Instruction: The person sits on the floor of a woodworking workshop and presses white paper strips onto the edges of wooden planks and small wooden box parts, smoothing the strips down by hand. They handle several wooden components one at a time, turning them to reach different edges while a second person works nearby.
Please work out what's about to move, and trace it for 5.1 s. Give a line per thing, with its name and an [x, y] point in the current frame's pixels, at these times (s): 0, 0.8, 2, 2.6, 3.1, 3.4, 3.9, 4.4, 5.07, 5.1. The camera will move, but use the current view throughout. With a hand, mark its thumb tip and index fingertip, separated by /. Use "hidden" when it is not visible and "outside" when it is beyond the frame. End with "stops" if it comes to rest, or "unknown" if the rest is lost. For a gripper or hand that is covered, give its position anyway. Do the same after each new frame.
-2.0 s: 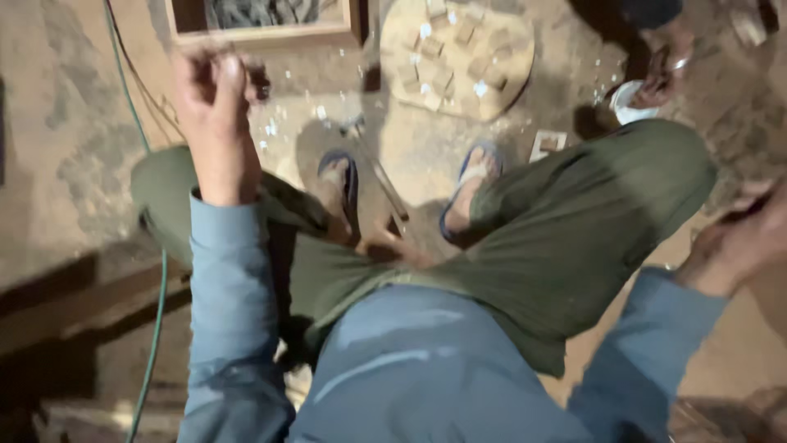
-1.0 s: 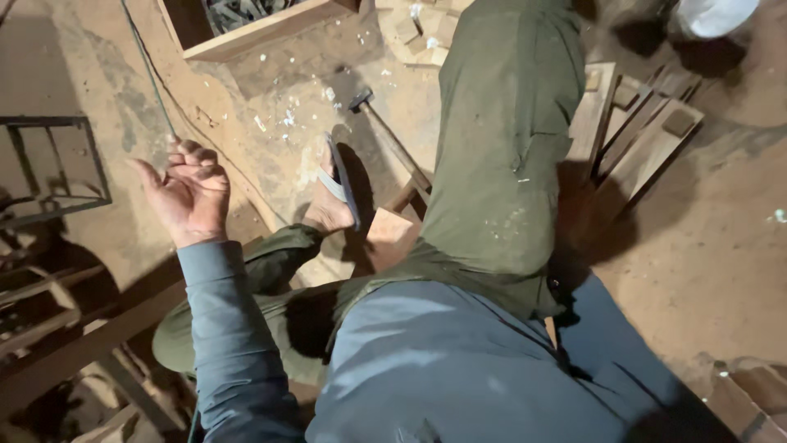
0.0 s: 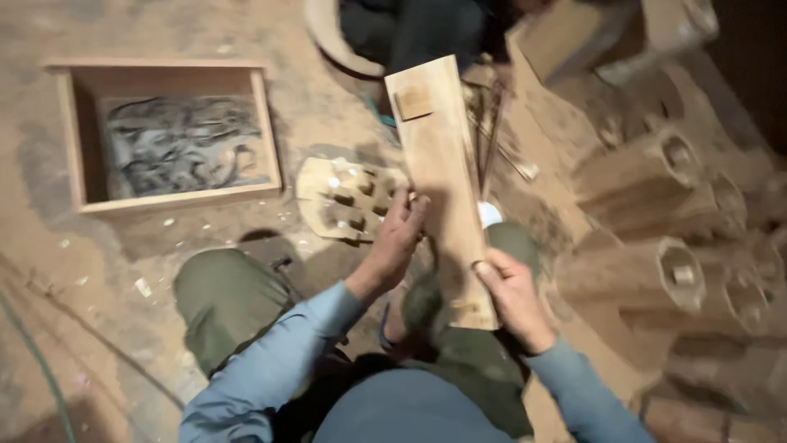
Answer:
wooden plank with two end blocks: [443, 191] [316, 142] [340, 152] [320, 152] [315, 172] [332, 167] [342, 167] [347, 169] [339, 184] [338, 183]
left hand: [422, 203]/[425, 185] [302, 137]/[296, 129] [342, 156]/[338, 148] [306, 157]/[318, 156] [297, 174]/[300, 179] [311, 166]/[313, 174] [323, 165]/[325, 173] [331, 167]/[324, 172] [321, 179]/[319, 184] [320, 179]/[318, 184]
right hand: [478, 266]/[467, 262] [402, 211]/[389, 198] [401, 232]/[395, 215] [563, 228]/[569, 236] [505, 233]/[507, 227] [498, 223]/[497, 219] [498, 230]/[496, 227] stops

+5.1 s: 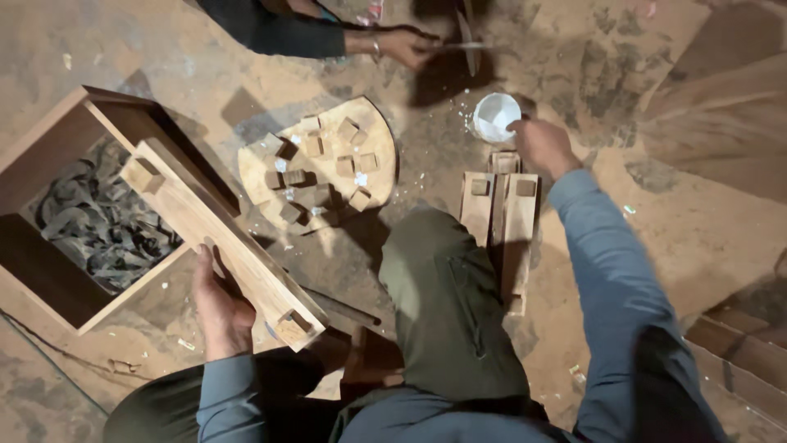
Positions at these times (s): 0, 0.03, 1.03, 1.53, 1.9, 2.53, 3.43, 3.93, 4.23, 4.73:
wooden plank with two end blocks: [224, 244] [222, 243] [214, 273] [191, 301] [137, 300] [127, 330] [143, 326] [175, 305] [162, 312] [166, 323]
putty knife glue spreader: [507, 124] [506, 124] [555, 100] [211, 268] [216, 320] outside outside [81, 229] [178, 287] outside
left hand: [198, 250]/[215, 237] [198, 250]/[214, 237] [194, 281]/[206, 255] [160, 315]/[171, 258] [116, 318]/[124, 268] [79, 339]/[85, 284] [116, 348]/[119, 283] [134, 330]/[146, 273] [133, 333]/[138, 275] [140, 343]/[142, 278]
right hand: [519, 134]/[509, 125] [517, 135]/[507, 126] [577, 154]/[577, 118] [285, 313]/[253, 286] [274, 347]/[233, 333] outside [70, 277]/[33, 252] [141, 256]/[125, 239] [223, 301]/[205, 285] [53, 261]/outside

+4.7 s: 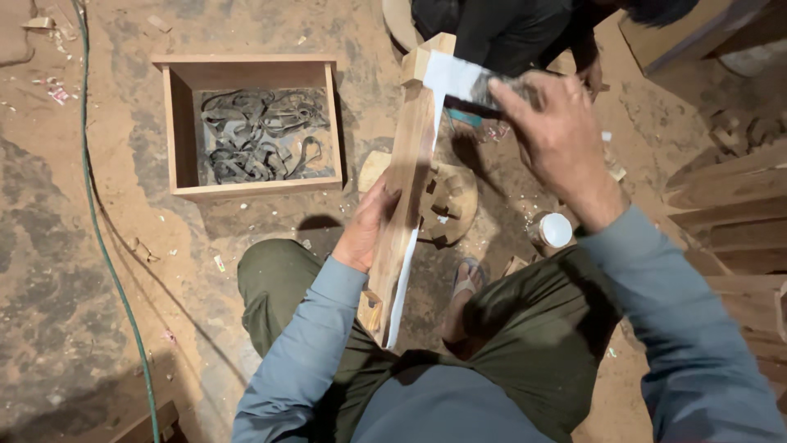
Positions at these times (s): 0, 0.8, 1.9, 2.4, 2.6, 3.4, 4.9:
wooden plank with two end blocks: [407, 191] [406, 191] [396, 184] [395, 182] [400, 186] [391, 177] [379, 178]
putty knife glue spreader: [473, 84] [480, 66] [468, 206] [465, 213] [451, 155] [432, 267] [433, 312]
left hand: [395, 189]/[409, 160] [385, 186]/[404, 161] [384, 187]/[394, 161] [386, 185]/[395, 157] [391, 186]/[401, 159] [377, 183]/[385, 154] [367, 169]/[380, 157]
right hand: [507, 107]/[490, 77] [519, 105]/[504, 76] [503, 251]/[496, 223] [500, 249]/[482, 221] [477, 187]/[463, 161] [485, 283]/[451, 257] [498, 331]/[456, 304]

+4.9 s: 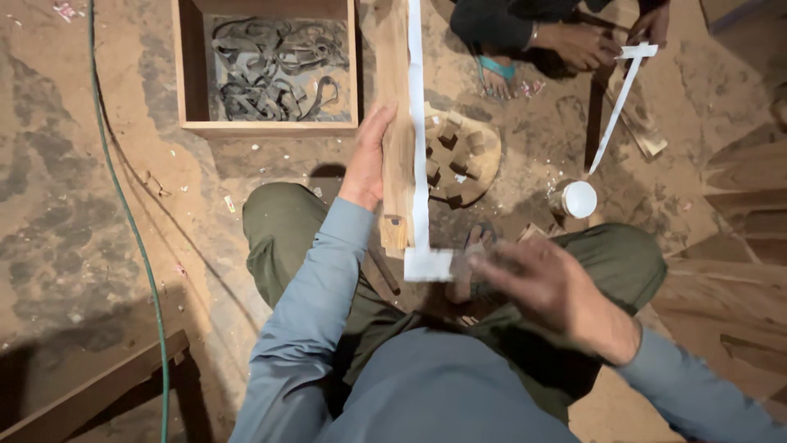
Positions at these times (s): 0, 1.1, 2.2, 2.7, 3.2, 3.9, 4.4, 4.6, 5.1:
wooden plank with two end blocks: [403, 117] [422, 129] [424, 126] [424, 126] [421, 118] [396, 111] [376, 115] stops
putty knife glue spreader: [449, 265] [500, 7] [508, 37] [498, 24] [466, 104] [440, 273] [451, 287] [435, 237] [496, 159]
left hand: [391, 104]/[406, 92] [408, 127]/[423, 94] [406, 129]/[424, 94] [399, 130]/[415, 105] [400, 127]/[414, 95] [380, 111]/[395, 86] [360, 100]/[378, 96] [363, 102]/[378, 100] [368, 105]/[391, 85]
right hand: [516, 291]/[476, 257] [562, 50]/[542, 21] [538, 73]/[513, 70] [548, 80]/[534, 43] [522, 135]/[503, 101] [517, 272]/[473, 255] [513, 290]/[481, 273] [491, 250]/[471, 237] [520, 208]/[520, 179]

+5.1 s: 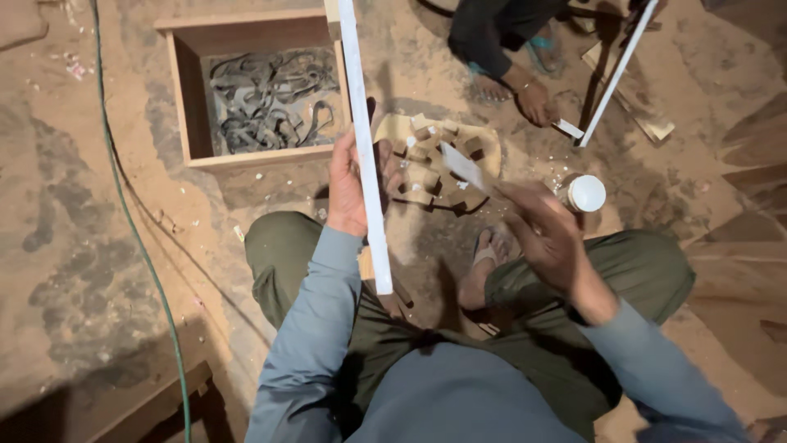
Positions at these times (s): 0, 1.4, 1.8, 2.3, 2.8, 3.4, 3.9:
wooden plank with two end blocks: [362, 141] [392, 144] [394, 142] [384, 140] [285, 198] [335, 198] [521, 149]
putty knife glue spreader: [473, 175] [408, 120] [412, 137] [412, 239] [693, 209] [601, 214] [601, 214]
left hand: [350, 132]/[371, 110] [380, 143]/[397, 162] [386, 139]/[403, 146] [372, 136]/[388, 166] [273, 177]/[300, 163] [327, 202]/[343, 226] [494, 140]/[520, 137]
right hand: [509, 217]/[505, 189] [446, 127]/[429, 111] [469, 168]/[446, 167] [470, 234]/[453, 235] [707, 238]/[705, 222] [610, 200]/[629, 190] [590, 267]/[619, 209]

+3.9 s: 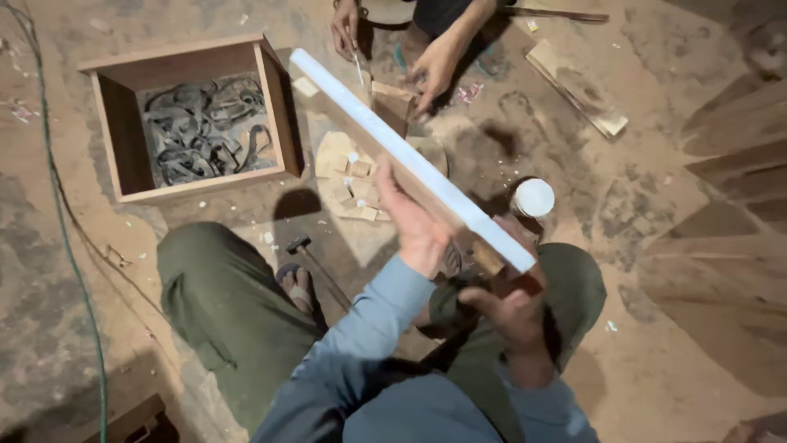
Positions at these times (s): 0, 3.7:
wooden plank with two end blocks: [409, 166] [399, 127]
right hand: [464, 293]/[499, 227] [415, 136]/[436, 116]

